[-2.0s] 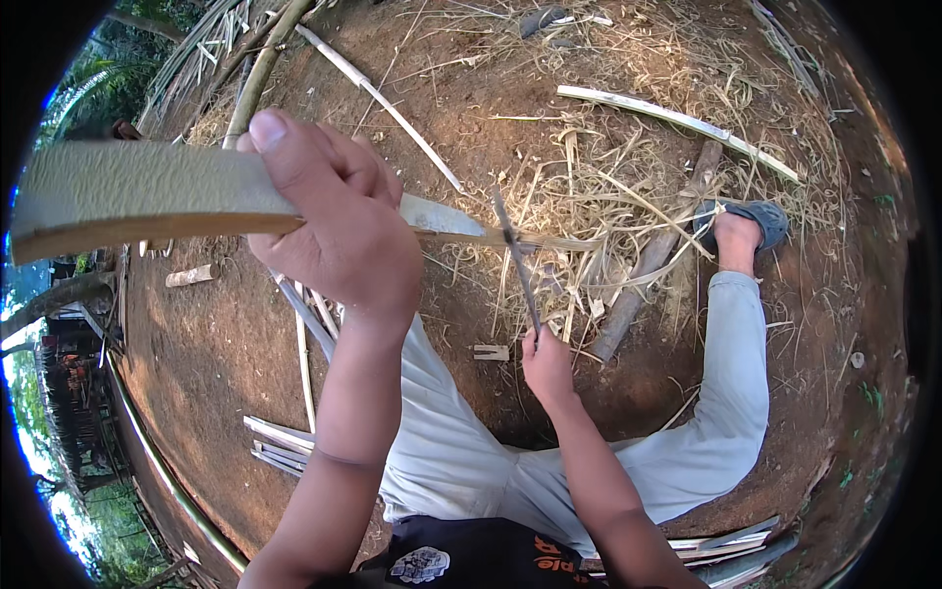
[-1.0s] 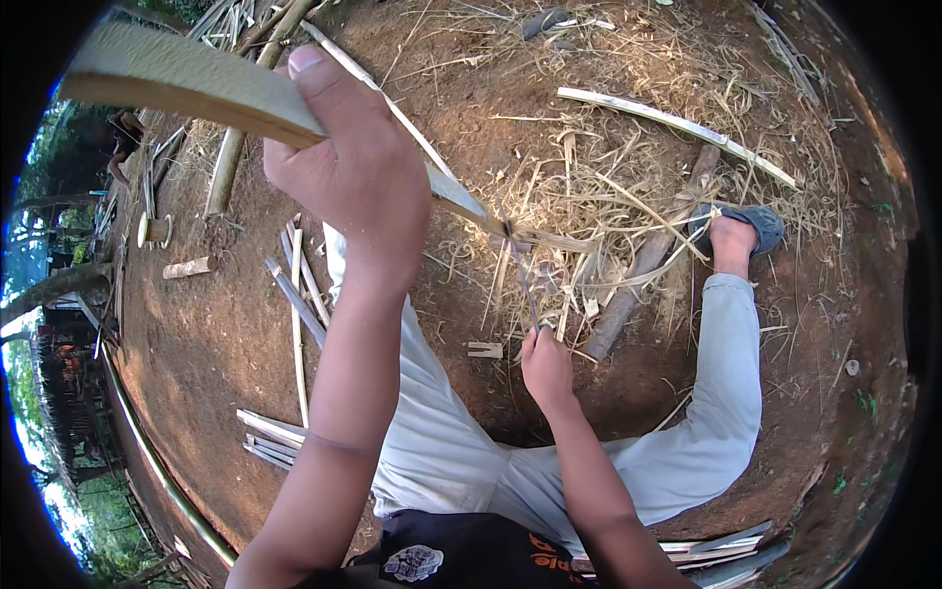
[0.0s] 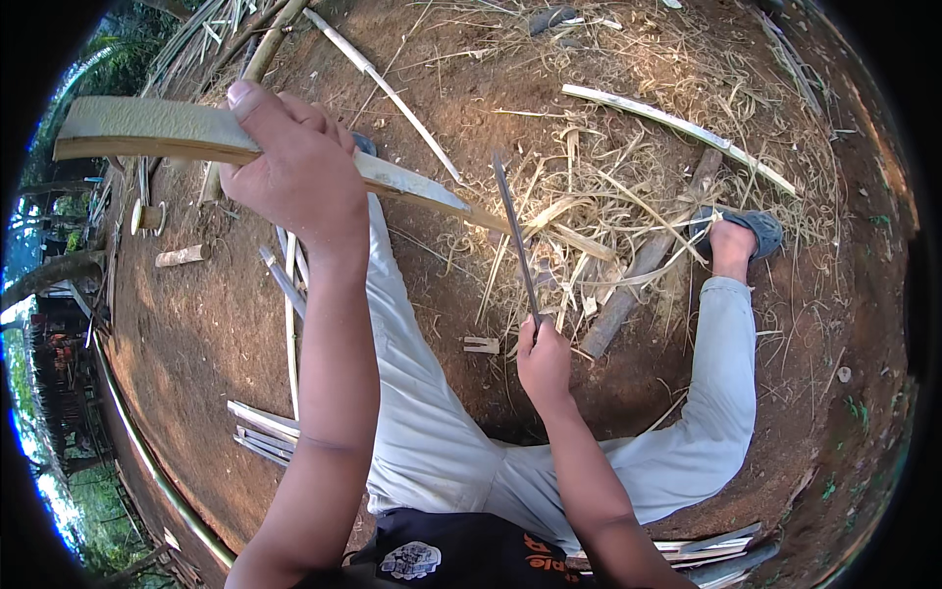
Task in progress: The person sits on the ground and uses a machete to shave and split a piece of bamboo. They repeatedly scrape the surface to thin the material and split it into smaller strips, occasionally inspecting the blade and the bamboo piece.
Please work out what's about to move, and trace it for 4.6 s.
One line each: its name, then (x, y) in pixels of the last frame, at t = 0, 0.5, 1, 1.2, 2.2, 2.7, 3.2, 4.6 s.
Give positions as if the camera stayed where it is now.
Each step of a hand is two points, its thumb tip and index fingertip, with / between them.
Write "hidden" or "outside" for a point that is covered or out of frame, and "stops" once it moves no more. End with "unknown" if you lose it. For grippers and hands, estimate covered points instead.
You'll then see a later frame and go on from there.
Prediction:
machete with curved wooden handle: (520, 253) (547, 268) (528, 259) (487, 281) (542, 286) (498, 303) (474, 399) (547, 259)
wide bamboo slat with dark skin: (383, 177) (348, 193) (363, 199) (381, 203) (525, 239) (512, 238) (580, 264) (539, 287)
left hand: (241, 84)/(294, 129) (245, 140)/(277, 167) (224, 99)/(259, 124) (270, 65)/(322, 71) (511, 318)/(519, 327) (491, 324)/(504, 343) (533, 388)/(544, 398) (481, 423)/(485, 439)
right hand: (527, 322)/(532, 333) (541, 313)/(548, 322) (529, 321)/(525, 326) (494, 349)/(504, 349) (525, 320)/(518, 328) (562, 347)/(553, 320) (549, 374)/(563, 366) (599, 321)/(610, 319)

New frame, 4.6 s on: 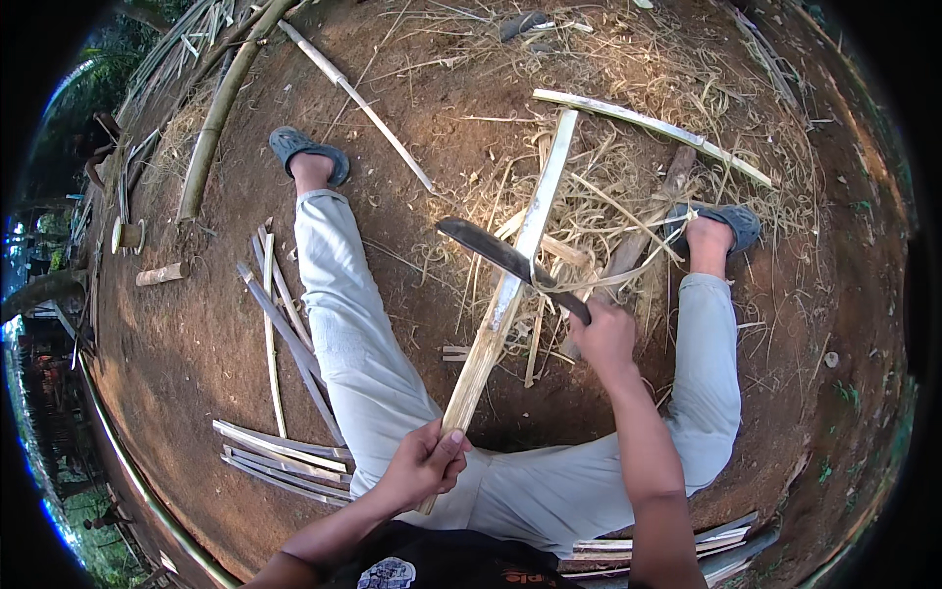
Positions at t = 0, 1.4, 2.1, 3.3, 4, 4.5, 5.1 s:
machete with curved wooden handle: (518, 265) (465, 325) (445, 358) (477, 296) (416, 357) (459, 317) (483, 288)
wide bamboo slat with dark skin: (509, 294) (497, 292) (507, 298) (466, 325) (486, 311) (484, 339) (488, 335)
left hand: (460, 433)/(465, 449) (442, 440)/(432, 446) (439, 449)/(424, 450) (448, 358)/(467, 379) (467, 378)/(459, 394) (476, 392)/(467, 413) (459, 420)/(446, 429)
right hand: (574, 323)/(585, 321) (523, 357)/(535, 349) (517, 366)/(527, 357) (451, 367)/(457, 379) (491, 376)/(497, 365) (518, 362)/(527, 360) (533, 332)/(543, 333)

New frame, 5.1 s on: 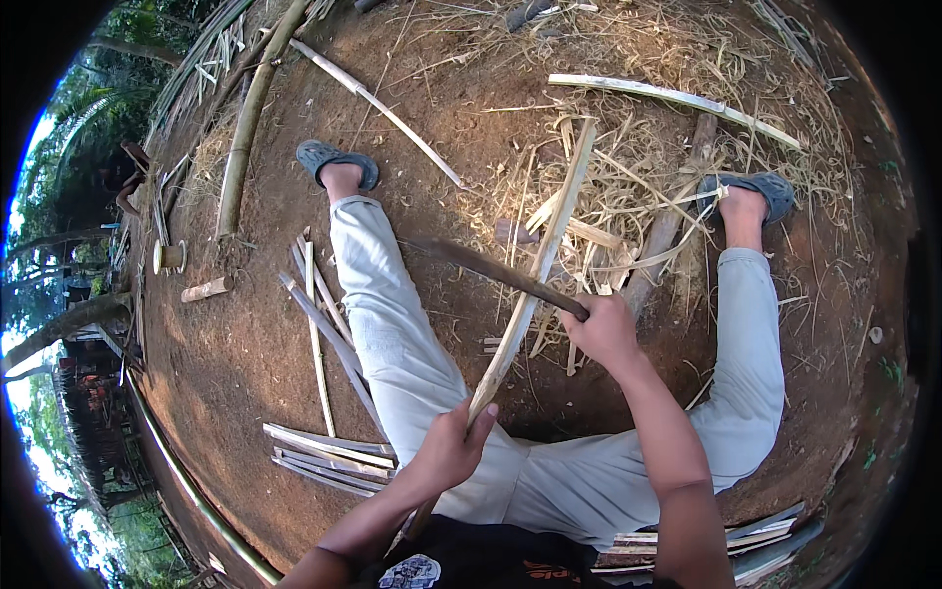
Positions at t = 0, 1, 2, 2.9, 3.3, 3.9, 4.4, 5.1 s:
machete with curved wooden handle: (512, 277) (442, 387) (448, 312) (434, 369) (512, 260) (552, 241) (356, 344) (339, 438)
wide bamboo slat with dark skin: (518, 324) (510, 324) (455, 304) (468, 295) (457, 309) (394, 313) (356, 312) (333, 346)
left hand: (492, 411)/(481, 421) (468, 428)/(456, 443) (436, 431)/(431, 445) (450, 408)/(446, 434) (443, 406)/(454, 433) (396, 377)/(432, 382) (389, 414)/(407, 416) (392, 467)/(411, 484)
right hand: (565, 318)/(576, 318) (521, 371)/(529, 358) (518, 358)/(531, 352) (527, 356)/(538, 349) (556, 313)/(569, 319) (557, 340)/(551, 325) (474, 417)/(447, 392) (395, 413)/(386, 403)

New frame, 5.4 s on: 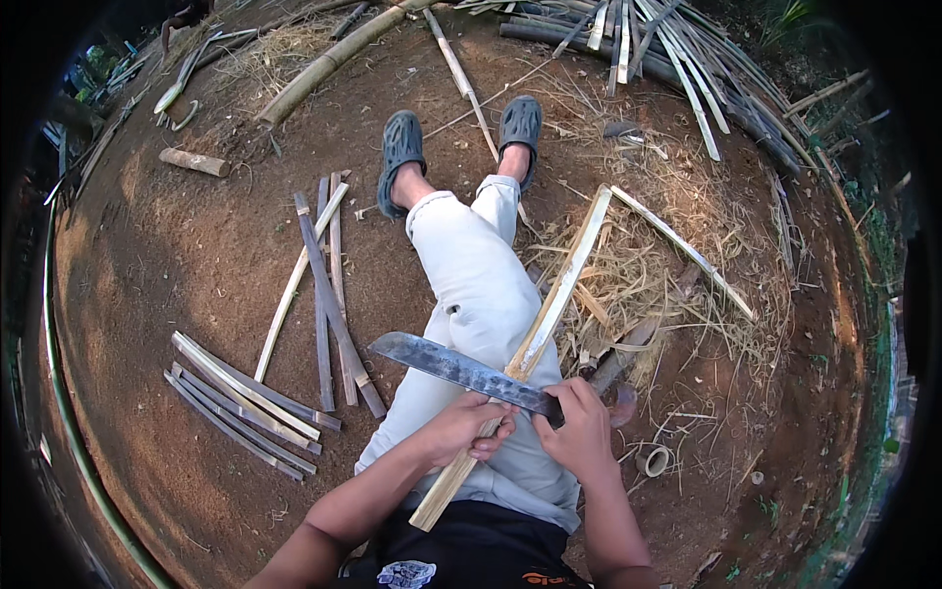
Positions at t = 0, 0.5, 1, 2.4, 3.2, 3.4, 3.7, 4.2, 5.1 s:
machete with curved wooden handle: (483, 380) (465, 408) (489, 374) (701, 248) (697, 255) (701, 252) (696, 260) (686, 258) (675, 270)
wide bamboo slat with dark skin: (527, 356) (543, 361) (557, 315) (636, 252) (639, 260) (639, 263) (631, 274) (625, 271) (615, 278)
left hand: (507, 406)/(515, 413) (504, 424)/(506, 438) (528, 371)/(524, 395) (390, 210)/(522, 216) (370, 233)/(548, 246) (363, 241)/(560, 260) (341, 246)/(495, 240) (411, 331)/(496, 344) (476, 342)/(493, 399)
right hand: (541, 410)/(548, 392) (536, 408)/(548, 413) (566, 347)/(574, 354) (675, 224)/(646, 213) (672, 240)/(647, 229) (675, 242)/(648, 231) (674, 246)/(648, 234) (666, 246)/(639, 233) (667, 256)/(633, 252)

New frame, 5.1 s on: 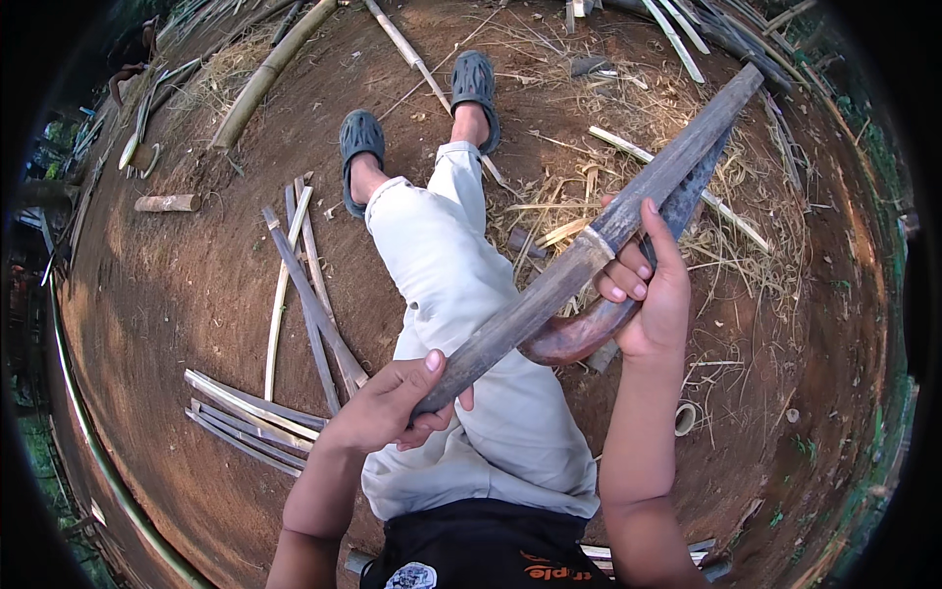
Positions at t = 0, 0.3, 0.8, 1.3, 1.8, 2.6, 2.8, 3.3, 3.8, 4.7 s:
machete with curved wooden handle: (670, 224) (719, 246) (573, 239) (549, 276) (666, 226) (647, 144) (500, 275) (677, 141) (572, 292) (563, 297)
wide bamboo slat with dark skin: (592, 247) (582, 232) (611, 252) (606, 234) (614, 239) (535, 176) (572, 146) (656, 186) (636, 187) (608, 202)
left hand: (433, 350)/(468, 406) (455, 332)/(489, 386) (528, 385)/(510, 404) (534, 359)/(513, 378) (544, 385)/(529, 405) (461, 394)/(473, 417) (477, 381)/(486, 407) (564, 371)/(559, 395) (583, 353)/(576, 369) (563, 341)/(556, 353)
right hand: (657, 208)/(614, 208) (694, 291)/(657, 281) (613, 324)/(629, 304) (612, 330)/(628, 306) (649, 308)/(662, 289) (672, 259)/(653, 255) (613, 348)/(627, 310) (693, 271)/(716, 276) (668, 272)/(677, 275) (645, 276)/(650, 274)

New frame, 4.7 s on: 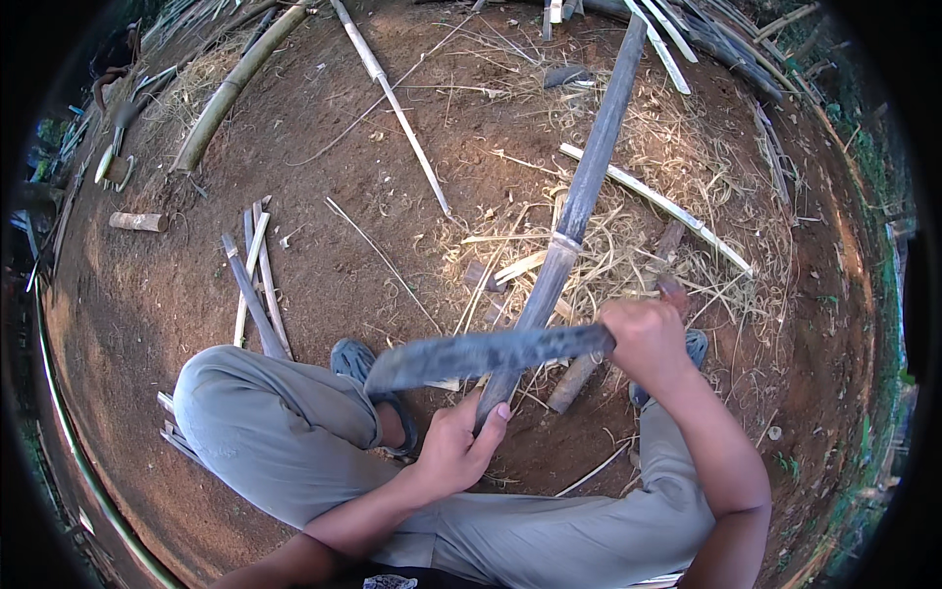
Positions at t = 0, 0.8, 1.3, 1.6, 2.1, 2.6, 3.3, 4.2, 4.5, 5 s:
machete with curved wooden handle: (512, 350) (494, 328) (539, 249) (622, 167) (546, 204) (534, 215) (487, 258) (508, 305) (516, 266) (539, 212)
wide bamboo slat with dark skin: (564, 247) (520, 240) (537, 232) (525, 248) (495, 238) (497, 279) (473, 143) (533, 253) stops
left hand: (503, 408)/(497, 418) (483, 395)/(488, 414) (485, 395)/(486, 410) (486, 400)/(486, 412) (516, 402)/(517, 401) (366, 240)/(366, 165) (420, 256)/(396, 254) (499, 394)/(473, 397) (495, 393)/(464, 392) (484, 382)/(453, 379)
right hand: (606, 328)/(612, 325) (585, 311)/(595, 312) (618, 285)/(628, 293) (634, 246)/(641, 260) (514, 286)/(514, 290) (531, 320)/(537, 306) (552, 308)/(567, 296) (627, 276)/(623, 282) (630, 264)/(627, 269) (624, 257)/(623, 263)

